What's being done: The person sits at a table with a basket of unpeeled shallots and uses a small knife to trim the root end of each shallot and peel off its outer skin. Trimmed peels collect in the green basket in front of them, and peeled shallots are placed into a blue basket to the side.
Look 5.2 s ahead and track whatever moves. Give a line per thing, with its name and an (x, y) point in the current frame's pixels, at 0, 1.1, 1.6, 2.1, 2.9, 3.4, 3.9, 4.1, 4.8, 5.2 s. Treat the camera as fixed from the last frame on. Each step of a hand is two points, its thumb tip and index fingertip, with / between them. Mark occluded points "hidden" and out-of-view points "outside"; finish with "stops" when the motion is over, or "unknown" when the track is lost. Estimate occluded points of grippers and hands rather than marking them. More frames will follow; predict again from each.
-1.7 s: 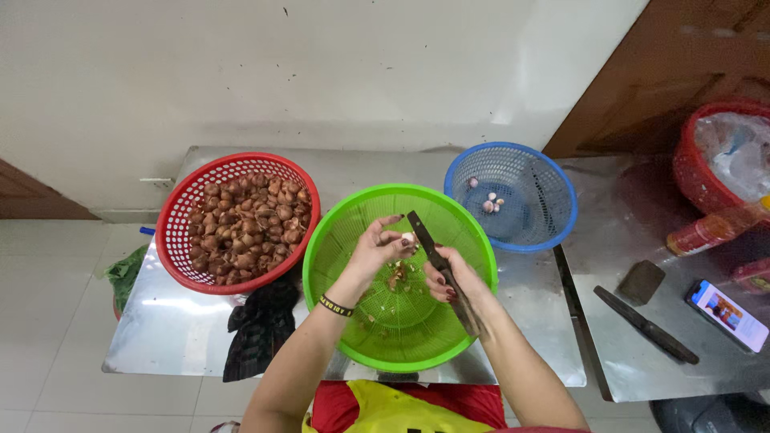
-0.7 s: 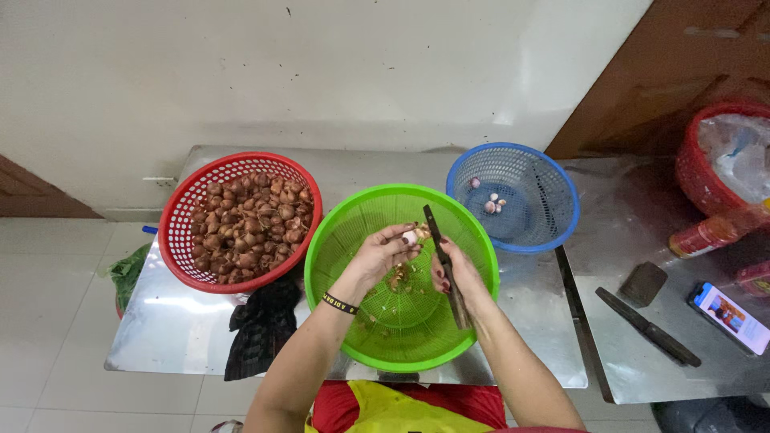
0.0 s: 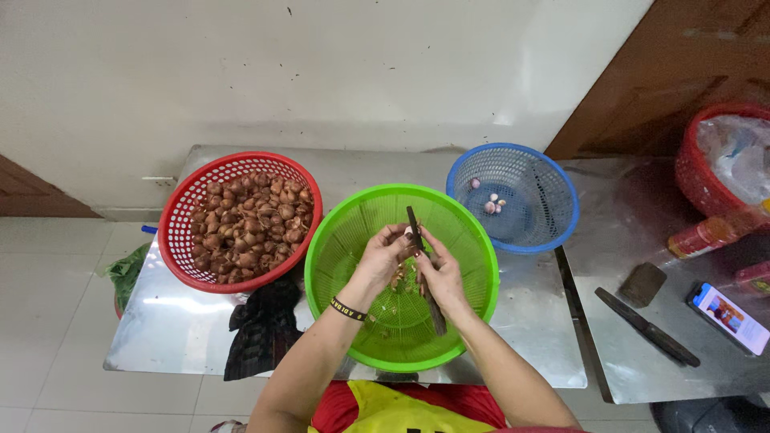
small dark knife: (425, 271) (440, 261) (493, 235) (418, 260) (422, 248) (421, 270) (423, 267) (425, 265) (432, 260) (429, 273)
round shallot: (408, 232) (413, 249) (515, 195) (504, 215) stops
small shallot: hidden hidden hidden (398, 250) (399, 245) (401, 248) (404, 246) (403, 246) (410, 230) (405, 234)
left hand: (406, 236)/(408, 228) (422, 245)/(423, 258) (260, 232)/(226, 231) (406, 267)/(402, 244) (393, 243)/(401, 247) (395, 238)/(402, 237) (401, 238)/(402, 235) (405, 238)/(404, 236) (408, 233)/(417, 232) (403, 233)/(409, 229)
right hand: (416, 256)/(423, 227) (423, 259)/(425, 248) (492, 211)/(482, 202) (401, 248)/(399, 242) (412, 255)/(419, 231) (410, 264)/(412, 235) (409, 261)/(418, 228) (412, 260)/(419, 230) (436, 240)/(423, 255) (426, 260)/(422, 228)

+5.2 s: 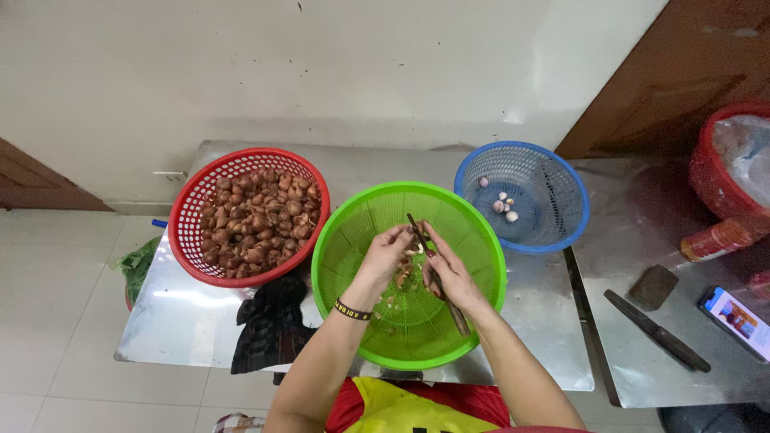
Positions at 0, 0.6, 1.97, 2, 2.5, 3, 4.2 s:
small dark knife: (436, 272) (433, 272) (444, 266) (445, 267) (438, 277) (453, 277) (437, 263)
small shallot: (411, 232) (411, 230) (416, 232) (415, 232) (413, 235) (412, 235) (416, 250)
right hand: (432, 259)/(429, 227) (427, 258)/(425, 229) (443, 244)/(424, 237) (443, 244)/(425, 239) (434, 255)/(422, 235) (443, 255)/(443, 226) (423, 260)/(426, 238)

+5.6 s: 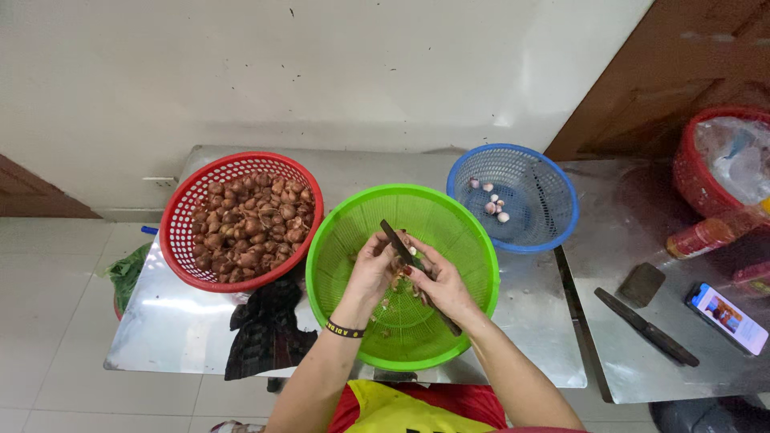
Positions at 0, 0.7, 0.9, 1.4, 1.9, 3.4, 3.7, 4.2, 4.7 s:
small dark knife: (419, 273) (425, 263) (435, 257) (428, 275) (428, 274) (432, 278) (429, 280) (432, 279) (438, 276)
right hand: (408, 272)/(409, 238) (427, 245)/(412, 246) (436, 241)/(424, 236) (424, 258)/(415, 240) (426, 254)/(414, 241) (428, 262)/(417, 246) (422, 266)/(416, 243) (429, 262)/(418, 246) (433, 256)/(416, 248)

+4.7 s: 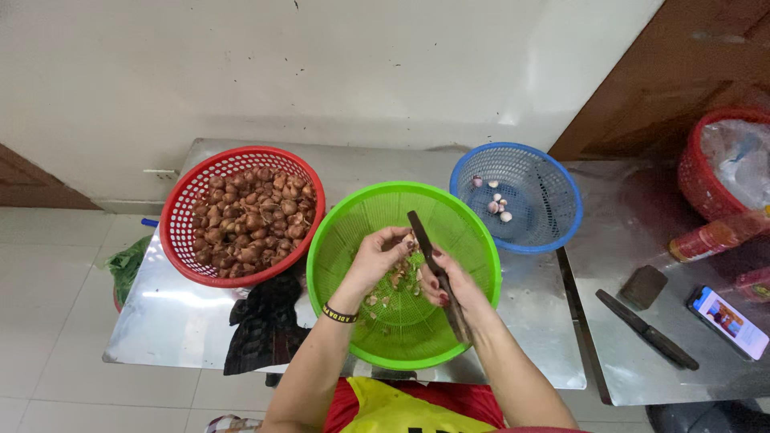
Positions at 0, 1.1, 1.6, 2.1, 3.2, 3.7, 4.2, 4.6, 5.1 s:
small dark knife: (439, 274) (436, 278) (432, 280) (441, 270) (425, 280) (426, 271) (419, 266) (428, 262) (434, 265)
left hand: (408, 243)/(412, 232) (406, 246)/(408, 239) (404, 245)/(405, 241) (399, 240)/(403, 228) (399, 236)/(400, 230) (400, 238)/(402, 230) (401, 236)/(402, 228) (412, 237)/(408, 232) (393, 226)/(411, 226)
right hand: (434, 254)/(417, 245) (432, 261)/(417, 241) (428, 262)/(416, 240) (439, 250)/(425, 238) (422, 263)/(421, 234) (419, 256)/(419, 233) (410, 258)/(420, 228) (423, 243)/(421, 231) (437, 243)/(431, 266)

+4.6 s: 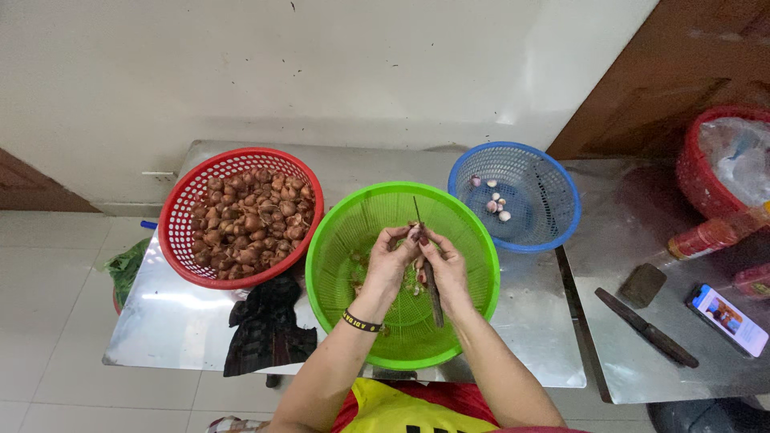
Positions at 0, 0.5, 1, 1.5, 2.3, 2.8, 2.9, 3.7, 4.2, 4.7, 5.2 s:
small dark knife: (427, 262) (434, 265) (444, 260) (430, 251) (453, 237) (431, 242) (435, 243) (419, 258) (418, 252) (425, 253) (433, 257)
pinkish shallot: (414, 232) (404, 234) (398, 232) (398, 242) (524, 212) stops
brown-skinned shallot: hidden hidden hidden hidden (307, 207) (409, 237) (411, 238) (402, 232) (401, 231) (407, 229) (409, 233)
left hand: (411, 237)/(407, 232) (393, 226)/(410, 226) (389, 231)/(399, 222) (417, 247)/(415, 237) (306, 206)/(310, 197) (415, 251)/(407, 230) (417, 249)/(410, 238) (398, 230)/(404, 227) (401, 232)/(401, 229) (405, 229)/(414, 228) (401, 235)/(407, 231)
right hand: (422, 243)/(420, 231) (436, 243)/(430, 266) (444, 239)/(433, 242) (420, 259)/(420, 241) (447, 230)/(433, 221) (418, 234)/(421, 230) (420, 233)/(423, 230) (410, 256)/(411, 223) (414, 247)/(412, 228) (430, 242)/(417, 243) (437, 244)/(426, 243)

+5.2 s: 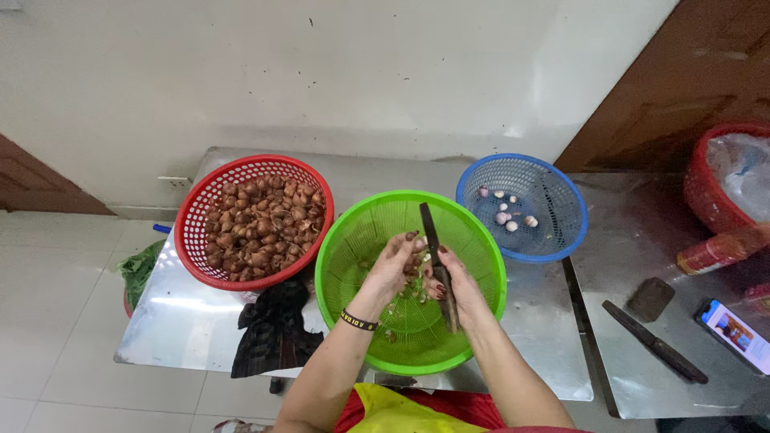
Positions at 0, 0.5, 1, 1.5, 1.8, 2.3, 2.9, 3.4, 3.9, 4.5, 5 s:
small dark knife: (439, 266) (452, 274) (441, 275) (441, 275) (437, 276) (432, 280) (443, 273) (446, 271) (427, 277) (429, 273) (450, 270)
right hand: (444, 254)/(433, 252) (453, 259)/(444, 244) (440, 262)/(425, 246) (440, 255)/(426, 267) (441, 258)/(426, 257) (429, 270)/(425, 242) (445, 252)/(442, 279) (450, 253)/(445, 282) (427, 265)/(418, 240) (432, 258)/(418, 251) (450, 252)/(442, 242)

